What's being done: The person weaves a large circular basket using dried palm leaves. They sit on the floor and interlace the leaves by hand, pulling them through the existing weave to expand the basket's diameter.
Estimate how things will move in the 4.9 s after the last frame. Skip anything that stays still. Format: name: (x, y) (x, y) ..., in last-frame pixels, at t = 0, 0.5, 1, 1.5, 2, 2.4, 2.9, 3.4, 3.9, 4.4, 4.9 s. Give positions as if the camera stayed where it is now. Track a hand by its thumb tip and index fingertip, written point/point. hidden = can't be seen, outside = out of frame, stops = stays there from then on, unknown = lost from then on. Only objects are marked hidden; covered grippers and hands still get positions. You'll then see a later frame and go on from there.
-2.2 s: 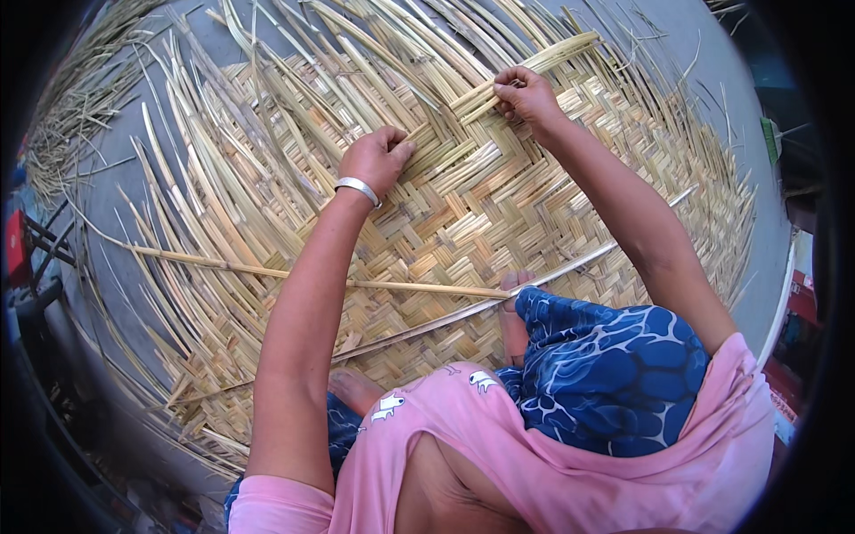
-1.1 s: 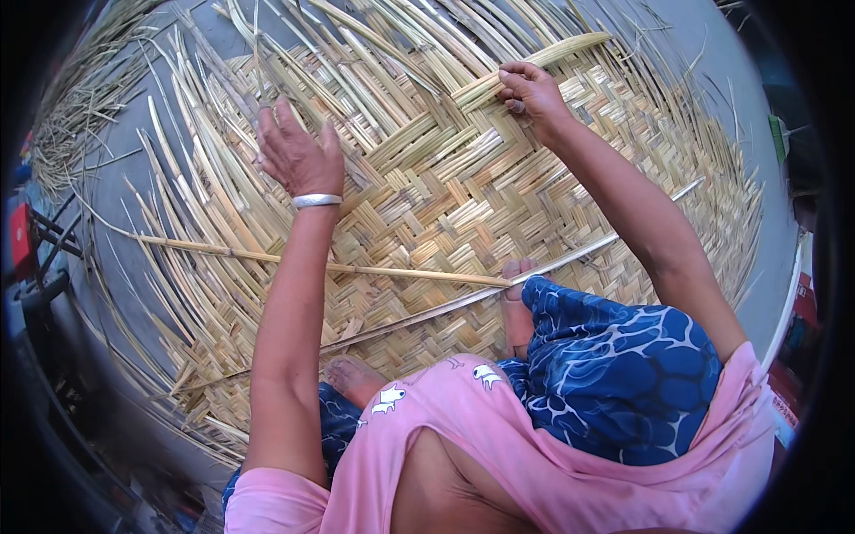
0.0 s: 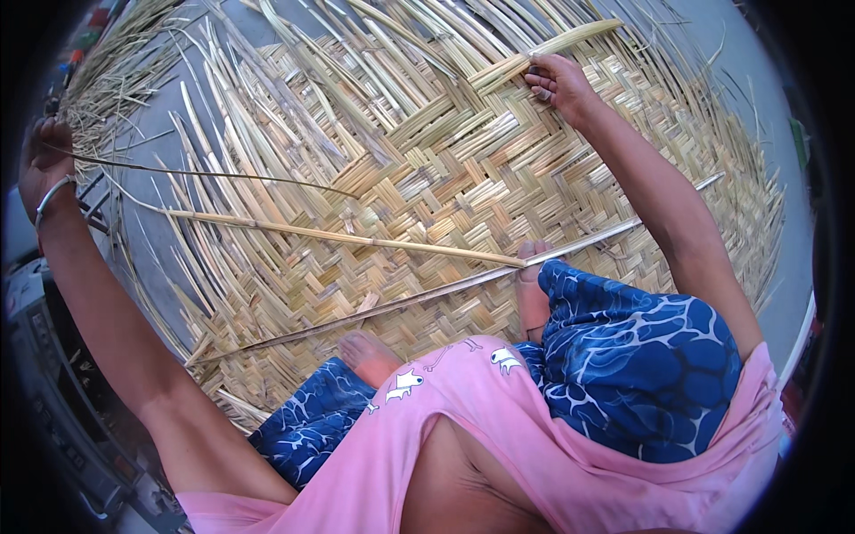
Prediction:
thin dried leaf strip: (214, 174) (217, 113) (191, 102) hidden hidden hidden hidden hidden hidden hidden hidden
wide flat pale leaf strip: (542, 52) (543, 50) (546, 47) (541, 49) (538, 50) (537, 50) (536, 52) (531, 55) stops

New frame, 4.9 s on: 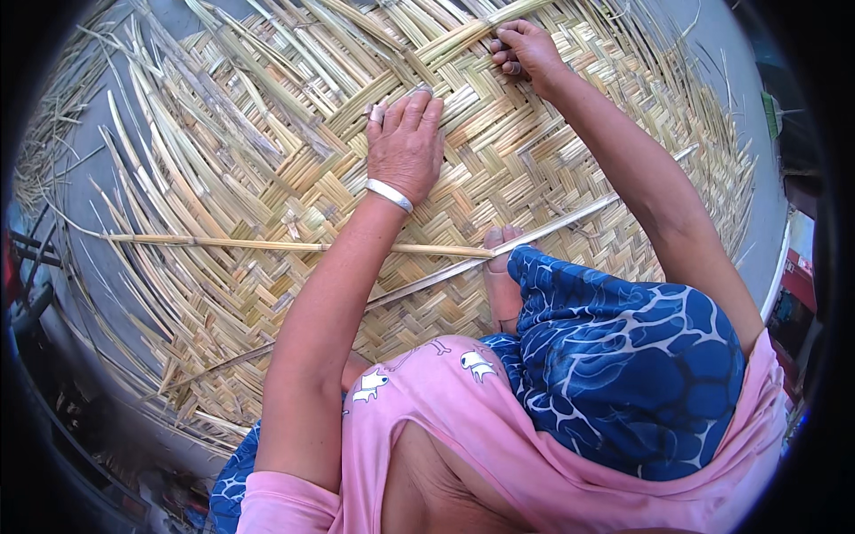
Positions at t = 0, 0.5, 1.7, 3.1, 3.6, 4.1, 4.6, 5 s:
wide flat pale leaf strip: (489, 21) (490, 25) (499, 19) (536, 9) stops
bunch of split yellow leaf strips: (363, 24) (363, 24) (363, 24) outside outside outside outside (459, 11)
left hand: (441, 134)/(440, 102) (437, 137)/(440, 105) (413, 54)/(398, 61) (421, 55)/(419, 58) (419, 51)/(425, 55) (438, 67)/(420, 59) (432, 56)/(420, 54) (411, 42)/(415, 50)
right hand: (499, 30)/(498, 33) (502, 29)/(502, 35) (479, 40)/(475, 47) outside outside outside outside (442, 6)/(434, 12)

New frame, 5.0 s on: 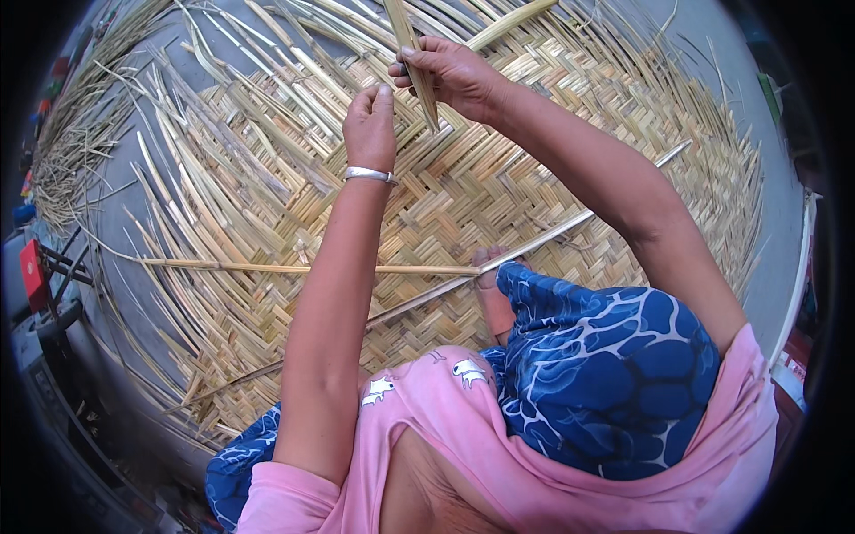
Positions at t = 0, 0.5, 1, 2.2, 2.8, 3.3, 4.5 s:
bunch of split yellow leaf strips: (412, 56) (415, 94) (418, 119) (437, 144) (421, 149) (429, 143) (420, 156)
left hand: (384, 88)/(392, 93) (418, 155)/(427, 164) (406, 157)/(426, 159) (429, 165)/(441, 172) (397, 159)/(417, 161) (428, 163)/(427, 174) (422, 163)/(426, 171)
right hand: (400, 53)/(396, 59) (408, 90)/(410, 93) (412, 117)/(416, 117) (425, 99)/(428, 98) (417, 107)/(415, 106) (416, 114)/(415, 111) (401, 149)/(404, 147)

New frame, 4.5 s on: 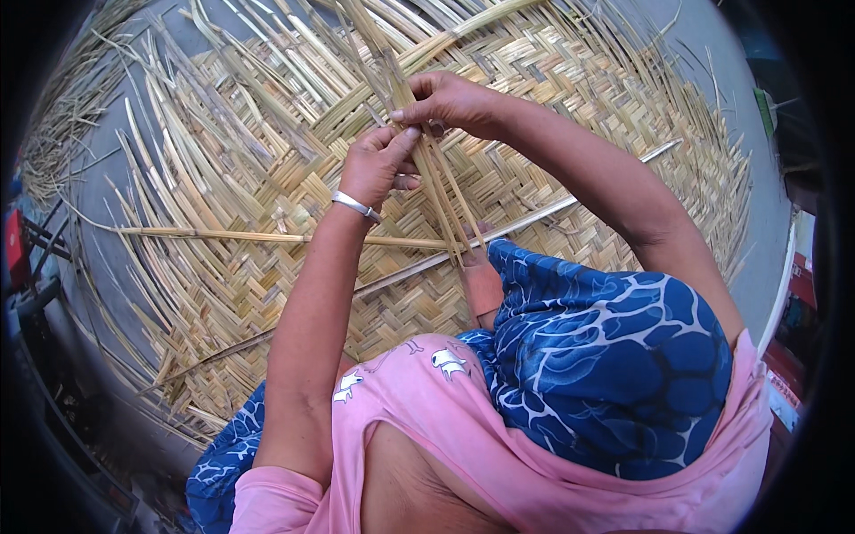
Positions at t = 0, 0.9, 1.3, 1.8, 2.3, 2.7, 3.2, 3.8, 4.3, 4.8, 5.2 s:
bunch of split yellow leaf strips: (412, 125) (430, 113) (436, 120) (402, 111) (416, 101) stops
left hand: (414, 132)/(417, 142) (444, 143)/(454, 150) (454, 148)/(467, 154) (422, 136)/(429, 139) (419, 149)/(416, 147) (414, 149)/(418, 148) (409, 151)/(409, 155) (406, 153)/(403, 158) (397, 150)/(403, 159) (401, 153)/(400, 149) (401, 154)/(400, 150)
right hand: (394, 115)/(396, 115) (396, 55)/(395, 60) (394, 51)/(394, 63) (387, 123)/(393, 129) (394, 101)/(404, 110) (394, 100)/(403, 109) (394, 101)/(403, 111) stops

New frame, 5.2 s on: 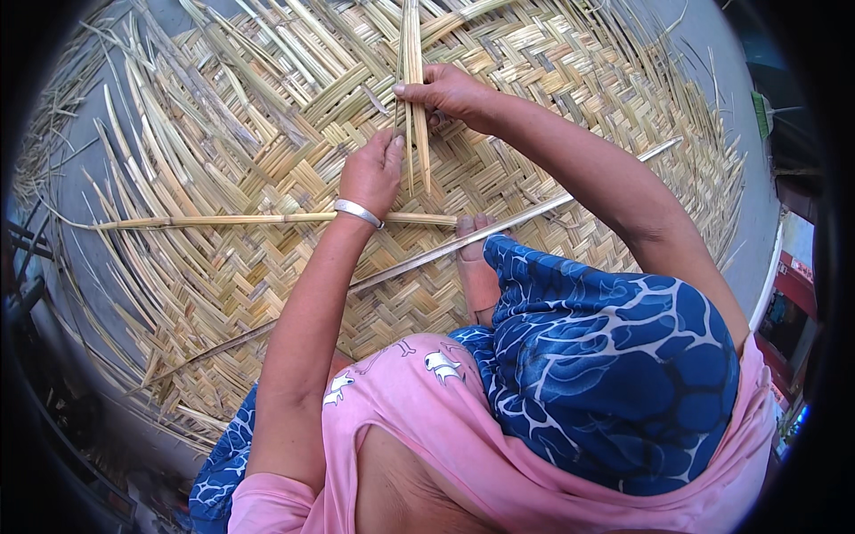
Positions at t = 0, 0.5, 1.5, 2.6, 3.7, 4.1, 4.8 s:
narrow pale green leaf sliver: (398, 75) (396, 77) (383, 72) stops
left hand: (400, 141)/(397, 136) (399, 142)/(399, 144) (375, 125)/(386, 138) stops

